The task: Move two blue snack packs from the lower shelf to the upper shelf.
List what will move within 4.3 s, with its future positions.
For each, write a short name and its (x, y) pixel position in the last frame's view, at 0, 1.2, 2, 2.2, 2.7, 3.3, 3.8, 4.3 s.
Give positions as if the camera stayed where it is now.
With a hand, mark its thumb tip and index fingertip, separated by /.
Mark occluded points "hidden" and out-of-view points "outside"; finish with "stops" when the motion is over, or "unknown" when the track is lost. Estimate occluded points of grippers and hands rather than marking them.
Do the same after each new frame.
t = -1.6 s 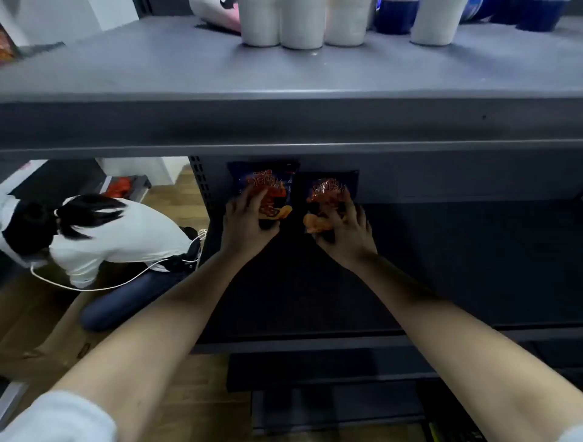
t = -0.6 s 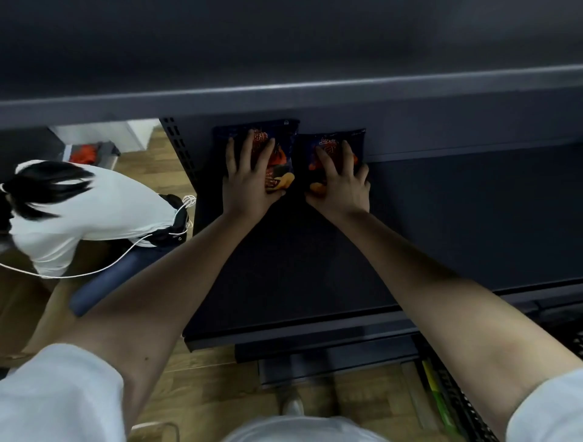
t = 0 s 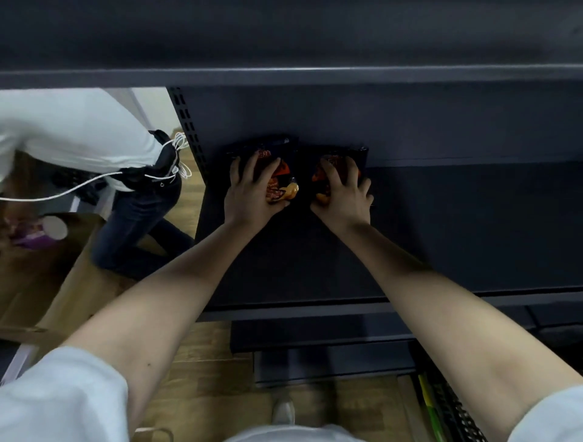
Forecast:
blue snack pack: (263, 171) (294, 267) (278, 277) (240, 313) outside hidden hidden hidden
blue snack pack: (334, 176) (372, 259) (365, 262) (338, 284) (220, 397) outside hidden hidden
left hand: (285, 202)/(273, 158) (331, 301)/(312, 237) (314, 304)/(299, 246) (285, 334)/(261, 275) outside/(115, 438) unknown
right hand: (312, 200)/(325, 159) (344, 284)/(351, 231) (346, 279)/(346, 235) (323, 303)/(315, 258) (212, 429)/(191, 381) unknown

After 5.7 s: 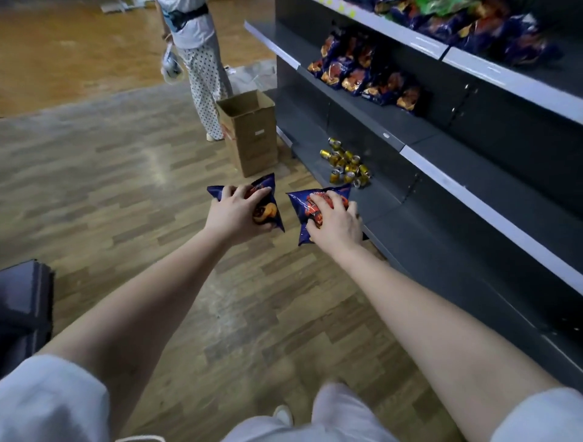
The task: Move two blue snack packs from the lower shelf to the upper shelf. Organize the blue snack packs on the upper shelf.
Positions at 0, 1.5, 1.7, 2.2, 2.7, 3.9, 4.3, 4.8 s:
blue snack pack: (250, 201) (430, 27) (470, 3) (554, 2) outside outside outside outside
blue snack pack: (324, 213) (478, 28) (517, 12) outside outside outside outside outside
left hand: (273, 226)/(267, 186) (439, 40)/(450, 12) (474, 21)/outside (556, 22)/outside outside outside outside outside
right hand: (308, 219)/(314, 194) (465, 30)/(480, 12) (505, 12)/outside outside outside outside outside outside

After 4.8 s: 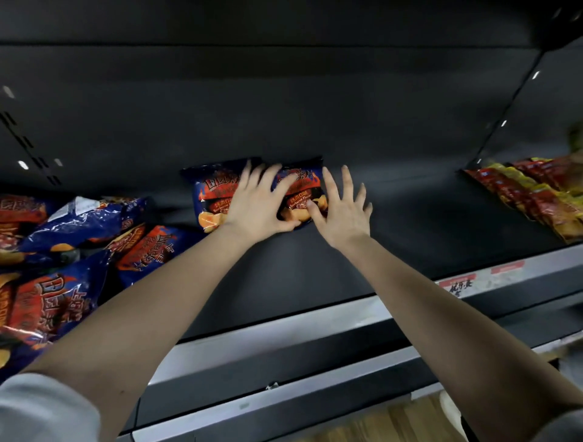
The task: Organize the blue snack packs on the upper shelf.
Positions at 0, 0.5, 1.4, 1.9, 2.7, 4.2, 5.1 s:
blue snack pack: (296, 192) (294, 190) (367, 183) (377, 180) (374, 179) (382, 176) (392, 175)
left hand: (297, 221)/(292, 171) (293, 224)/(290, 169) (381, 212)/(378, 163) (391, 207)/(390, 161) (388, 208)/(383, 155) (371, 193)/(339, 155) (228, 229)/(182, 183)
right hand: (309, 201)/(327, 168) (301, 222)/(299, 174) (386, 210)/(389, 169) (396, 206)/(401, 165) (395, 204)/(407, 159) (388, 175)/(386, 142) (235, 219)/(233, 179)

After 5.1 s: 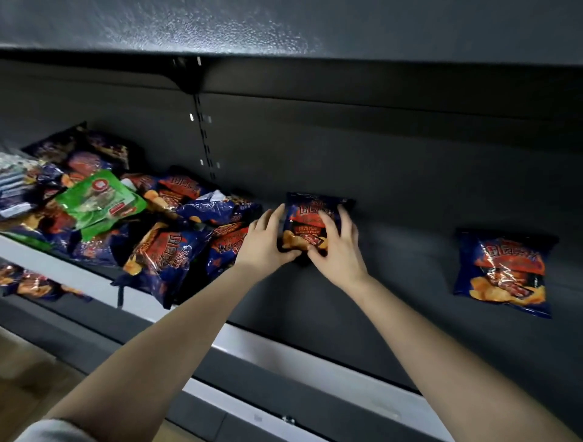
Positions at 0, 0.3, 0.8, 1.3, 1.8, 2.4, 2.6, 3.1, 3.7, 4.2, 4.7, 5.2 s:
blue snack pack: (314, 224) (318, 226) (316, 224) (320, 224) (337, 215) (460, 258) (495, 274) (508, 283) stops
left hand: (300, 251)/(280, 202) (307, 251)/(281, 205) (303, 248)/(282, 215) (304, 250)/(285, 217) (319, 243)/(301, 206) (434, 291)/(430, 237) (470, 309)/(470, 254) (488, 327)/(484, 265) (460, 322)/(437, 264) (455, 319)/(435, 280) (453, 322)/(435, 279) (444, 318)/(427, 273)
right hand: (309, 245)/(322, 211) (314, 251)/(335, 212) (315, 249)/(330, 217) (322, 247)/(333, 219) (336, 244)/(352, 214) (463, 298)/(495, 259) (503, 320)/(539, 278) (519, 325)/(555, 283) (507, 326)/(541, 282) (510, 325)/(516, 281) (501, 324)/(495, 273) (510, 333)/(491, 281)

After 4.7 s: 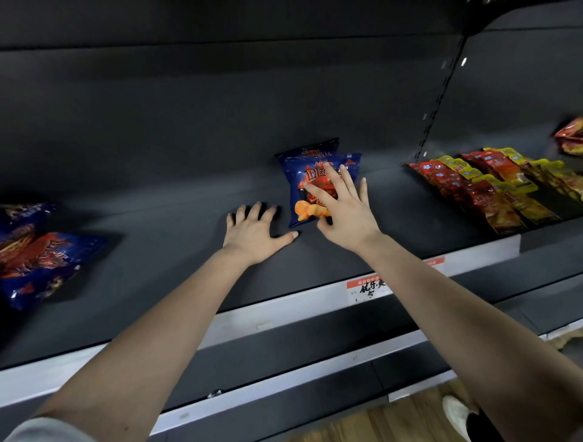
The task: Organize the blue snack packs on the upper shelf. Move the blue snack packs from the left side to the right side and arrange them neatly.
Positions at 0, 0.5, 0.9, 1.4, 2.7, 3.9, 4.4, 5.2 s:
blue snack pack: outside outside outside outside outside outside outside (57, 240)
left hand: (296, 232)/(276, 205) (288, 232)/(268, 203) (270, 231)/(248, 199) (140, 252)/(106, 220) outside outside outside (71, 265)/outside
right hand: (324, 216)/(307, 180) (330, 220)/(306, 187) (288, 209)/(270, 173) (156, 230)/(131, 195) outside outside (19, 238)/(7, 213) (74, 246)/(61, 217)

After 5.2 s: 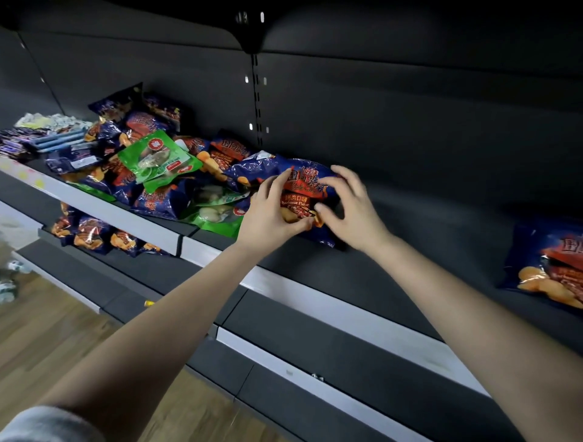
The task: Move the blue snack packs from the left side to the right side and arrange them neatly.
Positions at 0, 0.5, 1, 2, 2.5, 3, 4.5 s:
blue snack pack: (303, 196) (303, 201) (298, 201) (423, 191) (470, 237) (461, 235) (445, 223)
left hand: (311, 219)/(288, 168) (304, 224)/(280, 175) (300, 227)/(277, 178) (409, 225)/(395, 164) (461, 266)/(449, 206) (433, 255)/(421, 227) (421, 254)/(413, 212)
right hand: (318, 206)/(320, 183) (307, 243)/(309, 186) (300, 235)/(295, 189) (432, 218)/(433, 184) (509, 272)/(507, 240) (459, 255)/(476, 224) (466, 264)/(465, 237)

